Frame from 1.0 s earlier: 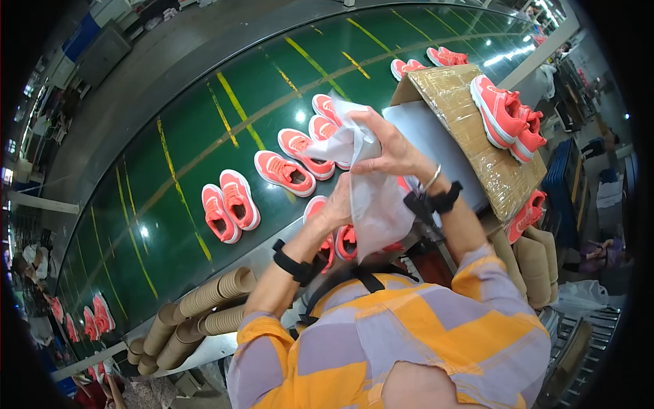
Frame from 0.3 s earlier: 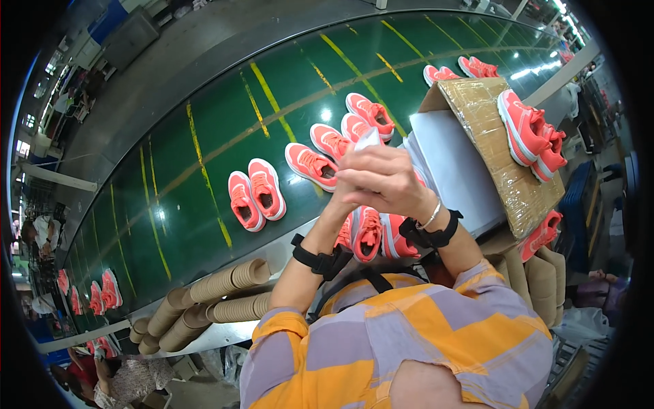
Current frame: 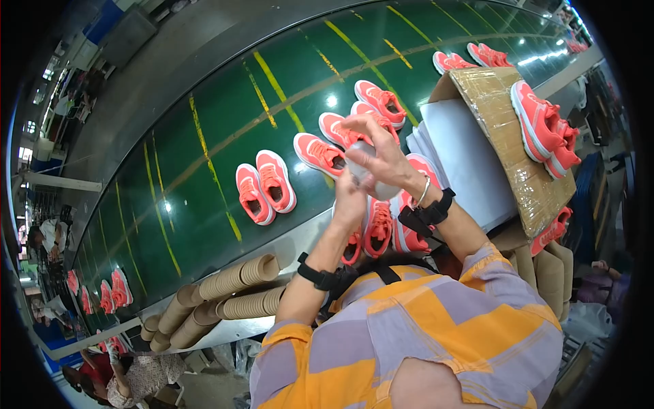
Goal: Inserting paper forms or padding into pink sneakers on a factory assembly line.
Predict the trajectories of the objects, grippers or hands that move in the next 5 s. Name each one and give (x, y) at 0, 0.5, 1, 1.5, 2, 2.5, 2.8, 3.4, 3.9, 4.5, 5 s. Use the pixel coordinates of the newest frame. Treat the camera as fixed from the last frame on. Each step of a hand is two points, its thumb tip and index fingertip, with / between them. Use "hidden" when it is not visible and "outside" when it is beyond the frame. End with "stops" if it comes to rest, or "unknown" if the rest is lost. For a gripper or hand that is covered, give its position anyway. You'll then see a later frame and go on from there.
white tissue-wrapped paper form: (368, 169) (352, 167) (341, 165) (332, 160) hidden hidden hidden hidden hidden hidden hidden
pink sneaker: (320, 154) (317, 154) (320, 155) (323, 152) (331, 157) (320, 137) stops
short stack of brown paper forms: hidden hidden (290, 293) (290, 293) (290, 293) (290, 293) (290, 293) (275, 284) hidden hidden (295, 284)
brown paper toe form: hidden hidden hidden hidden hidden hidden hidden hidden hidden (297, 277) (346, 279)
left hand: (370, 175)/(363, 152) (327, 163)/(317, 153) (327, 159)/(323, 156) (327, 152)/(322, 154) (328, 158)/(321, 159) (239, 250)/(232, 246) (272, 333)/(257, 313) (281, 306)/(254, 283) (289, 291)/(263, 272) (307, 283)/(285, 259) (348, 295)/(348, 275)
right hand: (342, 161)/(351, 125) (359, 176)/(361, 154) (345, 172)/(349, 152) (332, 166)/(331, 147) (344, 153)/(343, 142) (327, 164)/(325, 158) (300, 266)/(287, 243) (285, 272)/(268, 272) (282, 269)/(278, 262) (307, 284)/(310, 279) (465, 148)/(470, 137)

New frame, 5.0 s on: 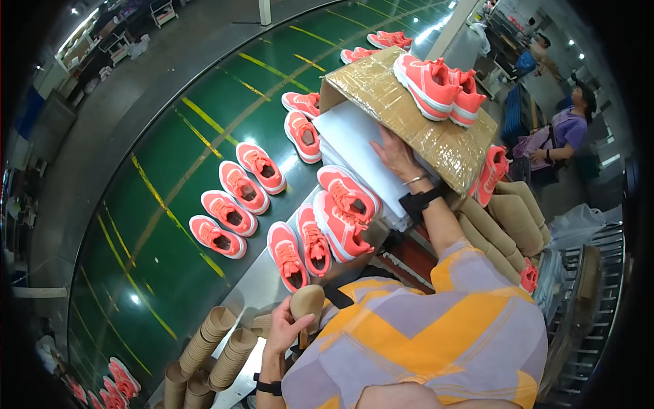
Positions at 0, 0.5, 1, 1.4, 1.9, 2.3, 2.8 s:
brown paper toe form: (307, 304) (289, 230) (271, 199) hidden hidden hidden (303, 199)
white tissue paper sheet: (358, 138) (346, 140) (296, 222) (278, 161) (275, 145) (289, 176) (309, 199)
left hand: (315, 317)/(307, 299) (303, 246)/(290, 227) (297, 222)/(287, 208) (346, 260)/(344, 221) (283, 159)/(280, 147) (309, 184)/(298, 162) (321, 208)/(302, 180)
right hand: (371, 140)/(372, 129) (337, 164)/(336, 135) (275, 219)/(257, 191) (255, 155)/(254, 119) (296, 171)/(300, 125) (291, 190)/(281, 171) (295, 164)/(295, 176)

